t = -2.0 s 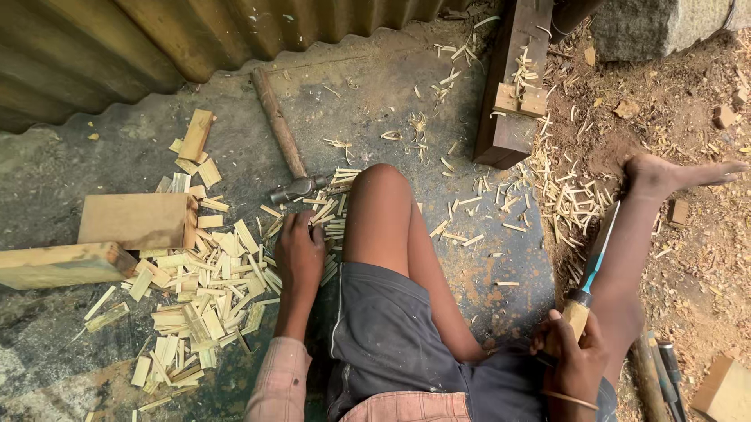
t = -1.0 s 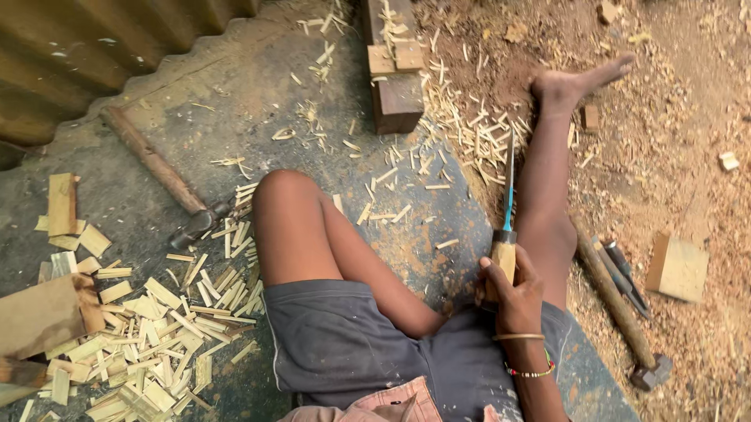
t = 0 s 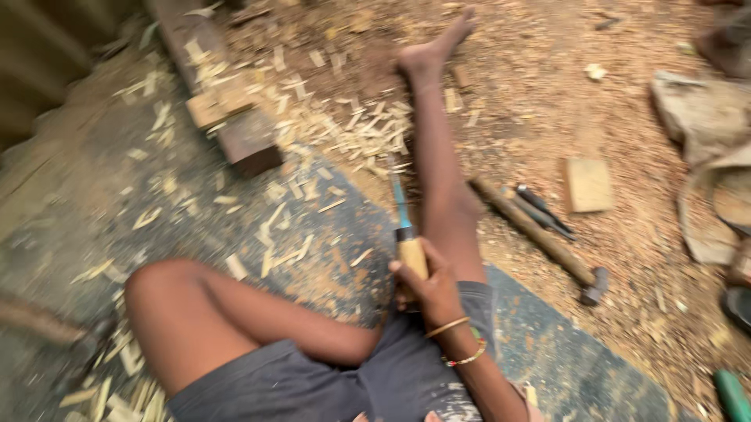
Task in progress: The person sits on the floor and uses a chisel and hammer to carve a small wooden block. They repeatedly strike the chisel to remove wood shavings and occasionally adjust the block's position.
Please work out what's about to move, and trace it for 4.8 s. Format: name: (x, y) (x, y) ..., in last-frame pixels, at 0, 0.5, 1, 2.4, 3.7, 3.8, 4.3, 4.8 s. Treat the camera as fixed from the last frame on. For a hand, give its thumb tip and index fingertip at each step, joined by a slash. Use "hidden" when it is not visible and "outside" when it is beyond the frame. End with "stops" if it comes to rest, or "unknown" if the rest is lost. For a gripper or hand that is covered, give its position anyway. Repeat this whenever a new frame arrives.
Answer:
chisel with blue blade and wooden handle: (404, 223) (390, 225) (377, 232) (342, 254) (328, 150) (313, 149) (198, 105) (176, 102)
small thin pale wood strip: hidden (291, 213) (192, 162) hidden hidden hidden hidden hidden
left hand: (437, 381)/(447, 377) (270, 241)/(277, 220) (205, 184)/(203, 171) (212, 169)/(217, 157) (235, 145)/(233, 136) (238, 147)/(238, 136) (243, 154)/(239, 143) (245, 152)/(240, 140)
right hand: (391, 266)/(398, 256) (380, 272)/(382, 246) (375, 277)/(380, 249) (372, 344)/(351, 304) (354, 94)/(363, 85) (330, 89)/(348, 91) (195, 27)/(221, 41) (167, 37)/(195, 46)

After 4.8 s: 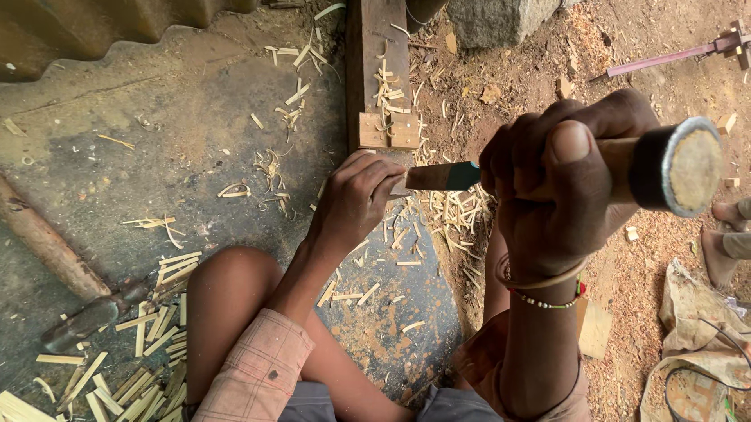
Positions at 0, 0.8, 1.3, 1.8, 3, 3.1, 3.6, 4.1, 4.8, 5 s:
chisel with blue blade and wooden handle: (493, 175) (481, 138) (509, 172) (532, 181) (511, 292) (504, 297) (542, 230) (476, 179) (473, 177) (467, 178)
left hand: (393, 179)/(399, 168) (390, 176)/(398, 167) (398, 192)/(407, 183) (386, 183)/(395, 176) unknown
right hand: (572, 135)/(567, 145) (472, 50)/(494, 82) (557, 101)/(577, 122) (606, 119)/(610, 142) (584, 287)/(579, 293) (579, 286)/(575, 292) (658, 246)/(625, 250) (575, 153)/(550, 167) (561, 144)/(538, 162) (557, 142)/(535, 161)

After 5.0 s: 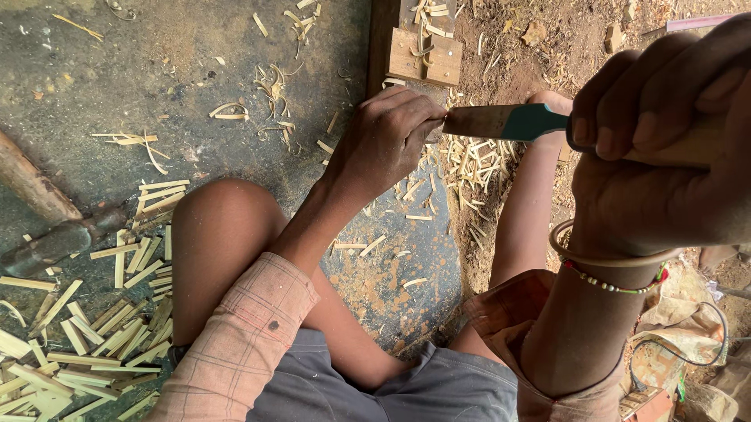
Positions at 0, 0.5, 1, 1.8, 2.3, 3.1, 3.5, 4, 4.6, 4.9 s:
chisel with blue blade and wooden handle: (566, 123) (634, 121) (585, 133) (567, 110) (549, 118) (515, 272) (479, 255) (464, 235) stops
left hand: (434, 121)/(441, 110) (425, 116)/(441, 103) (413, 122)/(434, 118) (407, 129)/(429, 113) (410, 112)/(428, 100) (419, 139)/(428, 127) (423, 131)/(431, 119) (426, 119)/(426, 100) (422, 108)/(418, 102) (418, 102)/(406, 102)
right hand: (734, 87)/(678, 112) (742, 114)/(690, 139) (712, 99)/(695, 116) (659, 29)/(661, 59) (599, 68)/(609, 82) (539, 345)/(519, 291) (459, 304)/(455, 288) (451, 279)/(478, 247) (448, 281)/(473, 245) (447, 278)/(472, 240)

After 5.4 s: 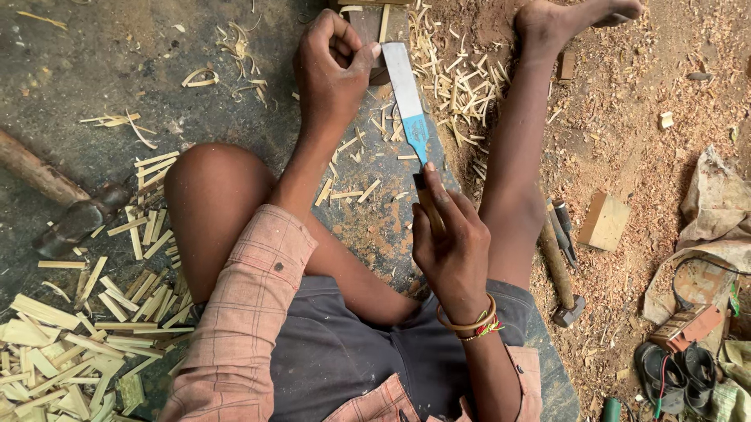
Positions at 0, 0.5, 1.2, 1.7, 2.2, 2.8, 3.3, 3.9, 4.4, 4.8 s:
chisel with blue blade and wooden handle: (422, 161) (417, 157) (447, 153) (434, 160) (427, 157) (420, 163) (420, 166) (417, 163) (406, 157) (401, 134)
left hand: (375, 46)/(355, 50) (373, 48)/(351, 53) (374, 51)/(380, 35) (382, 51)/(381, 40) (376, 52)/(374, 50) (373, 52)/(370, 52) (373, 58)/(370, 51) (370, 57)/(364, 55) (365, 53)/(337, 61) (366, 58)/(336, 60)
right hand: (421, 208)/(431, 164) (417, 203)/(424, 159) (435, 194)/(464, 154) (423, 200)/(448, 160) (419, 199)/(439, 157) (412, 203)/(433, 164) (415, 204)/(443, 163) (413, 202)/(438, 164) (404, 196)/(422, 157) (397, 174)/(419, 136)

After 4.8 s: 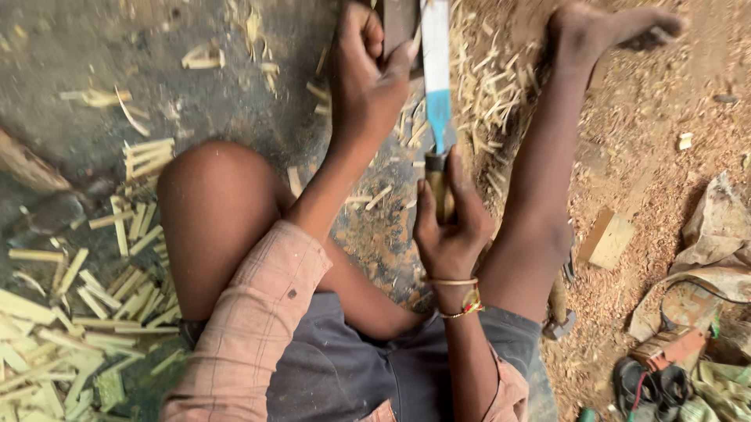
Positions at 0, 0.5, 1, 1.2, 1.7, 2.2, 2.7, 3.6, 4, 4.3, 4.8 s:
chisel with blue blade and wooden handle: (439, 144) (448, 180) (444, 178) (436, 178) (444, 162) (450, 185) (447, 179) (448, 154) (453, 211) (464, 202) (455, 198)
left hand: (409, 46)/(376, 46) (405, 49)/(374, 39) (401, 47)/(373, 35) (405, 53)/(378, 43) (394, 61)/(382, 42) (397, 53)/(405, 43) (401, 51)/(383, 50) (400, 51)/(385, 40) (404, 50)/(416, 41) (416, 61)/(418, 59) (414, 49)/(421, 21)
right hand: (427, 187)/(459, 150) (442, 221)/(471, 185) (435, 221)/(464, 181) (424, 215)/(455, 177) (432, 199)/(471, 162) (437, 224)/(469, 188) (439, 221)/(467, 182) (437, 193)/(474, 159) (441, 245)/(476, 213) (449, 237)/(482, 207) (443, 237)/(474, 202)

